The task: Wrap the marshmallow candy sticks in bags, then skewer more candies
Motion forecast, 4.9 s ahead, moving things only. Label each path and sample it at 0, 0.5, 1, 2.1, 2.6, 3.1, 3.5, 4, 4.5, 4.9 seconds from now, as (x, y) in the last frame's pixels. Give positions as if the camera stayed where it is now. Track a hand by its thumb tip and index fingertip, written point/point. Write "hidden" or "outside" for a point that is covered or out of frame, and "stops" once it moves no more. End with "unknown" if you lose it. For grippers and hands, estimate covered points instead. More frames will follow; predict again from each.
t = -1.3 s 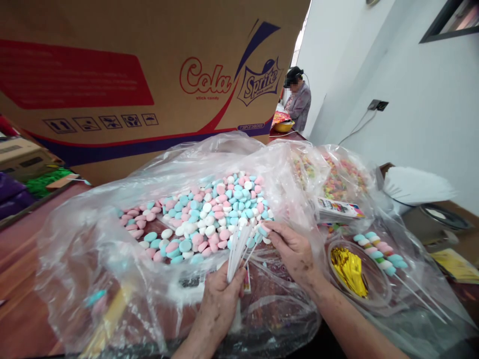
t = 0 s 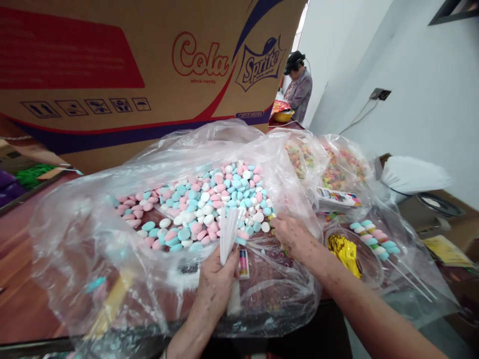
bundle of white sticks: (228, 235) (229, 235) (230, 235) (241, 242) (240, 240) (239, 240) (232, 239) (232, 237) (220, 234) (221, 234)
skewer with pastel marshmallows: (242, 238) (242, 239) (243, 240) (252, 244) (250, 244) (250, 244) (245, 243) (243, 242) (236, 237) (236, 237)
yellow gummy candy: hidden hidden (277, 235) (270, 219) (265, 221) (261, 222) (255, 222) (246, 233) (237, 228) (239, 228)
left hand: (237, 251)/(239, 261) (238, 252)/(237, 267) (239, 252)/(237, 270) (246, 257)/(243, 275) (245, 256)/(241, 276) (244, 256)/(243, 271) (241, 254)/(240, 270) (240, 253)/(236, 272) (233, 248)/(231, 262) (235, 249)/(234, 261)
right hand: (276, 230)/(272, 235) (282, 221)/(276, 224) (280, 232)/(278, 239) (270, 221)/(267, 216) (271, 222)/(264, 219) (267, 223)/(261, 218) (261, 223)/(254, 220) (252, 233)/(243, 232) (267, 221)/(264, 225) (266, 220)/(260, 216)

